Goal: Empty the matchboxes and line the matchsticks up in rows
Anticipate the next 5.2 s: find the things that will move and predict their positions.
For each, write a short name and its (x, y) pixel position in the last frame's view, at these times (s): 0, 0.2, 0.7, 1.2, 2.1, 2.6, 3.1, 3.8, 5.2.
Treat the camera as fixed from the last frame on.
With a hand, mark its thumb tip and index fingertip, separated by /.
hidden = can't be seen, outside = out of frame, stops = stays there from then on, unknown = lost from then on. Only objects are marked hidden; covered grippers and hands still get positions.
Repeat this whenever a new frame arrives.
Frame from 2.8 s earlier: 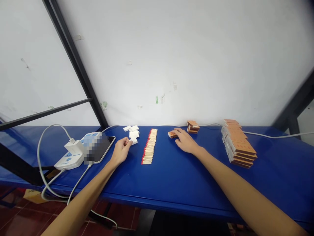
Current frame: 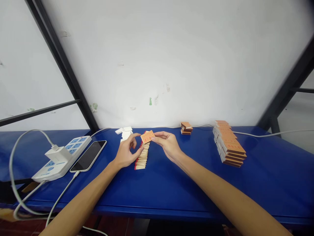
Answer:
orange matchbox sleeve: (148, 137) (147, 139) (148, 147) (140, 163) (146, 168) (165, 142) (187, 124) stops
white matchbox tray: hidden (141, 142) (140, 148) (133, 164) (136, 167) (139, 167) (140, 167) (128, 153) (124, 137)
left hand: (141, 146)/(140, 137) (144, 147)/(143, 138) (142, 151)/(143, 142) (133, 171)/(138, 158) (134, 172)/(136, 162) (134, 172)/(135, 162) (134, 172)/(135, 162) (125, 160)/(122, 154) (128, 137)/(126, 138)
right hand: (152, 139)/(154, 135) (151, 141)/(152, 138) (152, 138)/(150, 146) (144, 166)/(142, 157) (150, 174)/(143, 167) (168, 146)/(164, 140) (188, 127)/(187, 124) (178, 138)/(173, 136) (171, 145)/(166, 141)

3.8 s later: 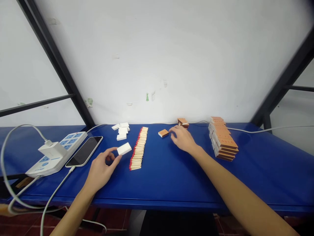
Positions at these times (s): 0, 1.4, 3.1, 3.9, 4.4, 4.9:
white matchbox tray: (124, 149) (120, 133) (114, 138) stops
orange matchbox sleeve: (163, 133) (165, 137) (143, 149) (140, 157) (138, 152) (142, 153)
left hand: (121, 156)/(118, 150) (124, 133)/(123, 134) (139, 144)/(139, 154) (131, 162)/(136, 153) (131, 154)/(134, 149) (131, 157)/(133, 151)
right hand: (174, 134)/(169, 132) (167, 141)/(162, 137) (148, 153)/(139, 146) (143, 164)/(138, 154) (141, 158)/(139, 151) (145, 159)/(142, 153)

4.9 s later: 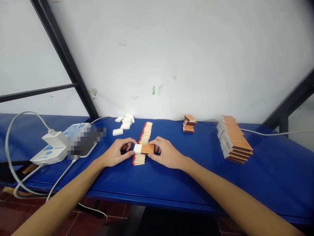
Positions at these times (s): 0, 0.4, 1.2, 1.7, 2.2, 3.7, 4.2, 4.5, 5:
orange matchbox sleeve: (148, 149) (152, 150) (189, 126) (189, 125) hidden (190, 125) stops
white matchbox tray: (138, 148) (140, 149) (140, 146) (129, 133) (125, 133) (126, 132) (126, 132) (126, 132) hidden
orange matchbox sleeve: (242, 144) (242, 144) (242, 144) (242, 144) (242, 144) hidden (235, 144) (206, 142) (178, 124)
orange matchbox sleeve: hidden hidden hidden hidden hidden hidden (236, 152) (207, 150) (178, 130)
orange matchbox sleeve: hidden hidden hidden hidden hidden hidden (236, 156) (207, 153) (177, 133)
orange matchbox: hidden hidden hidden hidden hidden hidden (237, 160) (206, 156) (178, 137)
left hand: (135, 151)/(137, 146) (134, 151)/(136, 145) (134, 147)/(137, 143) (126, 136)/(124, 133) (120, 133)/(119, 136) (294, 203)/(290, 179) unknown
right hand: (149, 155)/(147, 148) (155, 155)/(152, 149) (187, 128)/(188, 126) (192, 128)/(190, 123) (184, 127)/(181, 125) (189, 147)/(188, 147) (229, 156)/(237, 143) (202, 155)/(204, 138) (178, 131)/(179, 125)

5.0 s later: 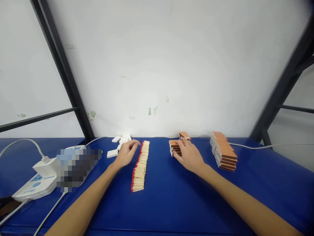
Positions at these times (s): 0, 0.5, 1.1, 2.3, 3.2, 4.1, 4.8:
orange matchbox sleeve: (175, 143) (153, 147) (143, 149) (147, 153) (147, 156) (150, 158) (153, 159)
white matchbox tray: hidden hidden (136, 149) (139, 154) (140, 155) (141, 158) (142, 158)
left hand: (139, 142)/(141, 145) (133, 141)/(138, 146) (137, 144)/(138, 153) (141, 156)/(144, 152) (140, 158)/(142, 155) (139, 161)/(140, 156) (139, 160)/(139, 156)
right hand: (176, 150)/(176, 143) (158, 151)/(150, 142) (148, 154)/(141, 146) (148, 157)/(151, 151) (149, 161)/(147, 153) (152, 163)/(150, 156) (156, 164)/(150, 155)

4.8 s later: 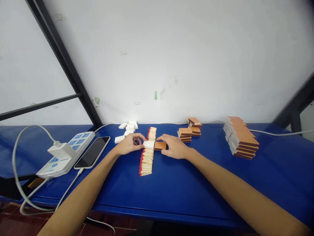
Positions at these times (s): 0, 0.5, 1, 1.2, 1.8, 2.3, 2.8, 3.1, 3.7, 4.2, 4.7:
orange matchbox sleeve: (160, 146) (162, 136) (197, 118) (195, 122) stops
white matchbox tray: (149, 144) (149, 144) (149, 142) (148, 140) (136, 131) (132, 132) hidden hidden hidden hidden hidden
orange matchbox sleeve: (185, 131) (185, 131) (185, 131) (185, 131) (185, 131) (186, 131) (164, 132) (151, 131) (153, 132) (154, 137) (156, 137)
white matchbox tray: hidden hidden hidden hidden hidden hidden (157, 132) (145, 130) (148, 133) (148, 137) (149, 138)
left hand: (146, 147)/(146, 142) (146, 146)/(146, 142) (145, 144)/(146, 140) (145, 142)/(145, 139) (135, 134)/(135, 130) (133, 132)/(134, 131) (142, 134)/(145, 131) (141, 127)/(145, 129) (147, 132)/(151, 131) (147, 137)/(150, 135) (147, 138)/(149, 135)
right hand: (163, 150)/(157, 142) (163, 141)/(158, 131) (197, 120)/(197, 116) (200, 127)/(198, 123) (198, 130)/(194, 126) (188, 134)/(184, 126) (165, 136)/(161, 127) (153, 134)/(148, 128) (153, 134)/(150, 132) (153, 139)/(151, 136) (154, 140)/(155, 138)

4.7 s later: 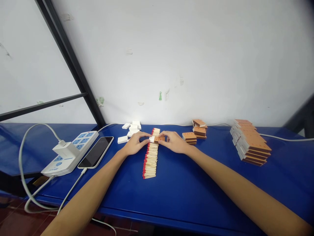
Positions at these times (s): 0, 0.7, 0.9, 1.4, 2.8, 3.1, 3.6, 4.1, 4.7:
orange matchbox sleeve: (159, 139) (165, 140) (166, 136) (203, 118) (199, 122) stops
white matchbox tray: (152, 139) (154, 140) (154, 141) (153, 140) (141, 133) (145, 138) (143, 136) (137, 139) (128, 142)
orange matchbox sleeve: (189, 135) (189, 135) (189, 135) (189, 135) (188, 138) (186, 139) (179, 144) (169, 137) (155, 131)
left hand: (150, 140)/(153, 137) (150, 140)/(152, 137) (150, 140)/(152, 137) (149, 140)/(152, 137) (136, 131)/(136, 129) (140, 133)/(142, 130) (144, 139)/(145, 140) (145, 130)/(147, 132) (152, 125)/(152, 133)
right hand: (158, 141)/(158, 140) (165, 141)/(166, 139) (165, 137)/(166, 135) (201, 120)/(205, 116) (189, 142)/(182, 133) (186, 142)/(179, 134) (181, 146)/(175, 139) (170, 140)/(165, 131) (159, 135)/(151, 127)

